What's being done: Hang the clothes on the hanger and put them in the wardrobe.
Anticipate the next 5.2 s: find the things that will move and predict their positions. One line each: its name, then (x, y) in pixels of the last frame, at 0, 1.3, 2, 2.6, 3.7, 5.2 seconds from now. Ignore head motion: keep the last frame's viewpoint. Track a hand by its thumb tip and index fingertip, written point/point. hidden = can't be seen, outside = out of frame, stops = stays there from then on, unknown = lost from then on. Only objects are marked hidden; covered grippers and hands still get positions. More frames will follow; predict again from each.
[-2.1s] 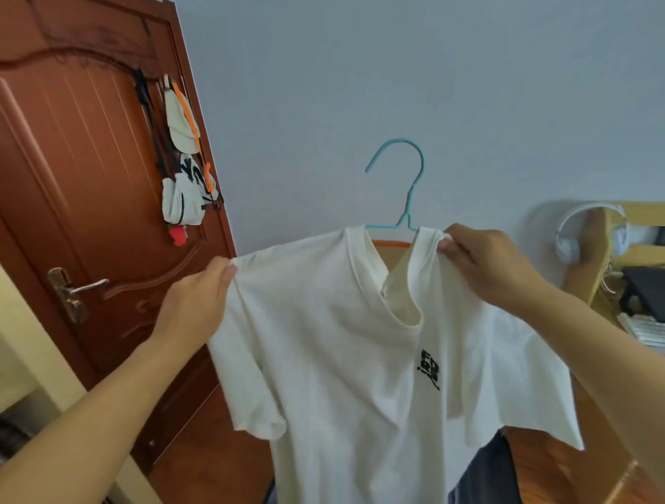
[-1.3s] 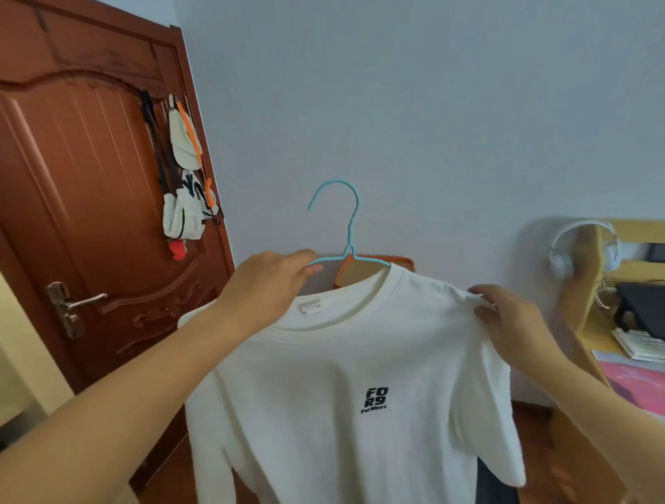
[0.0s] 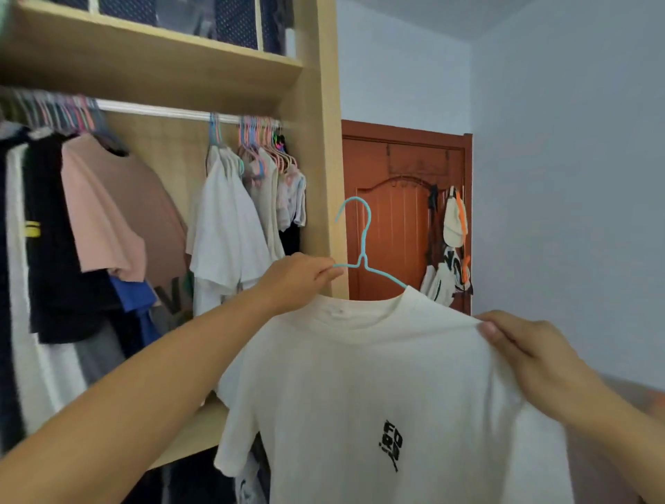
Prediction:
white T-shirt with small black logo: (384, 416) (70, 202) (82, 215) (81, 225) (81, 225) hidden
teal hanger: (364, 262) (157, 119) (181, 143) (179, 143) (179, 143) hidden
pink hanger: hidden hidden hidden hidden (214, 129) outside
left hand: (339, 267)/(321, 286) outside outside outside outside outside
right hand: (486, 319)/(470, 337) (174, 136)/(173, 132) (178, 139)/(190, 141) (171, 158)/(188, 160) (252, 154)/(256, 157) outside

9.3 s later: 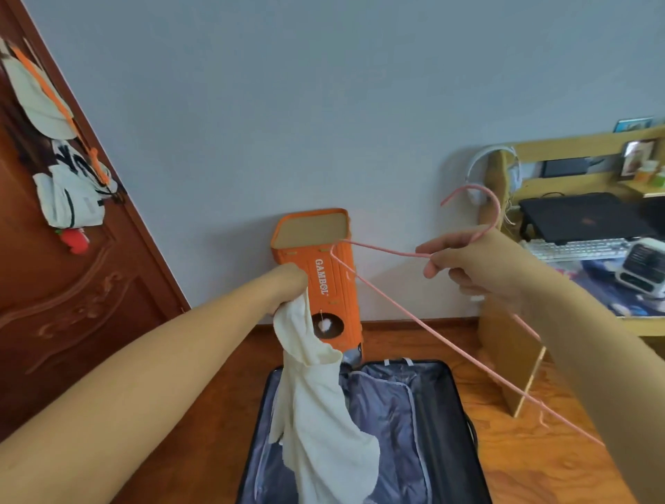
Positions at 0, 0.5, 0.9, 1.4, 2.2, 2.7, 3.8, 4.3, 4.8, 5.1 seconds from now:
pink hanger: (457, 275) (381, 335) (426, 251) (425, 211) (393, 228) (392, 246) (423, 236) (387, 247) (327, 229) (310, 220)
plain white T-shirt: (322, 416) (329, 376) (353, 335) (355, 350) (346, 394) (339, 365) (355, 359) (362, 361) (334, 366) (299, 370)
left hand: (304, 280)/(305, 289) (316, 273)/(319, 274) (317, 226)/(322, 208) (396, 300)/(381, 304) (293, 340)/(303, 344) (208, 301)/(199, 318) (255, 291)/(245, 287) (267, 246)/(261, 264) (272, 248)/(260, 260) (208, 263)/(217, 248)
right hand: (435, 265)/(417, 254) (349, 301)/(345, 293) (384, 225)/(386, 219) (401, 178)/(380, 166) (422, 163)/(399, 203) (416, 197)/(405, 236) (471, 195)/(445, 222) (388, 181)/(394, 230) (330, 214)/(340, 232) (398, 234)/(395, 250)

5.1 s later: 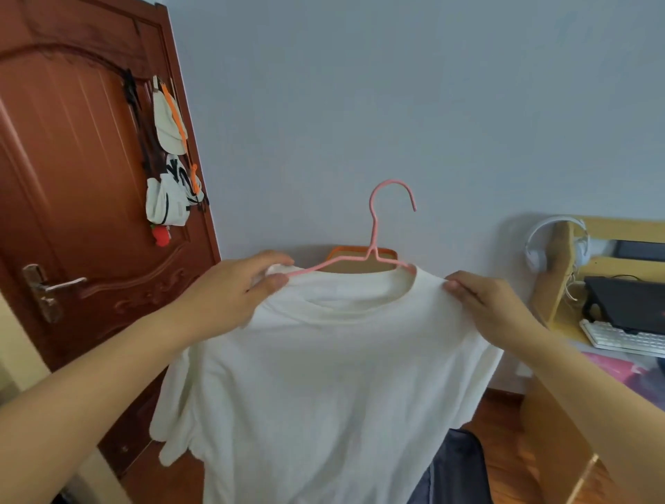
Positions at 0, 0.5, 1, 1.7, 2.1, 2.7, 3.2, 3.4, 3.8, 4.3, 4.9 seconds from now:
pink hanger: (372, 255) (327, 245) (353, 258) (285, 259) (202, 276) outside outside hidden hidden hidden hidden
plain white T-shirt: (332, 390) (328, 380) (316, 383) (313, 394) (207, 432) (113, 418) outside outside outside outside outside
left hand: (286, 273)/(293, 263) (263, 264)/(275, 264) (161, 259)/(173, 286) (257, 284)/(253, 311) (175, 324)/(193, 324) (43, 279)/(40, 280) outside unknown
right hand: (448, 282)/(443, 296) (410, 272)/(422, 289) (431, 273)/(440, 292) (405, 274)/(416, 252) (244, 273)/(258, 244) outside/(17, 293) outside outside unknown

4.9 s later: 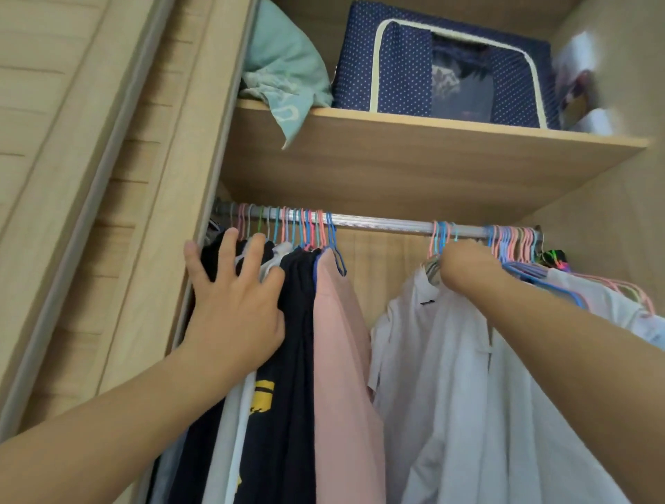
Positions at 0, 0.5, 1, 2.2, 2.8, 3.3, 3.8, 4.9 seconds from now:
blue hanger: hidden hidden (546, 297) (505, 240) outside hidden hidden hidden
left hand: (260, 310)/(258, 290) (316, 287)/(304, 262) (555, 277)/(540, 265) (478, 301)/(490, 272) (656, 438)/(655, 393) unknown
right hand: (454, 266)/(455, 261) (552, 281)/(557, 274) (531, 290)/(513, 292) (560, 249)/(555, 244) outside unknown

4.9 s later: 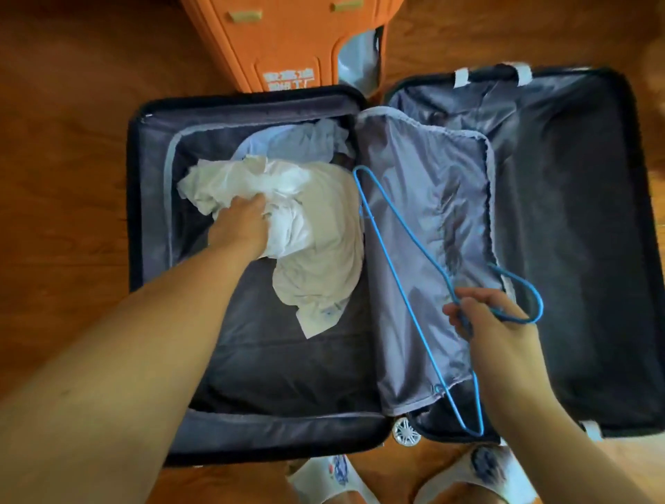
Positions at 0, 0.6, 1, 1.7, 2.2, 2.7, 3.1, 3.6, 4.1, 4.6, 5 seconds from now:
blue hanger: (447, 301) outside hidden hidden hidden hidden hidden hidden hidden (485, 387) outside
white T-shirt with cartoon print: (255, 203) (185, 232) hidden hidden hidden hidden hidden outside outside (296, 398) outside
right hand: (463, 306)/(455, 298) outside unknown

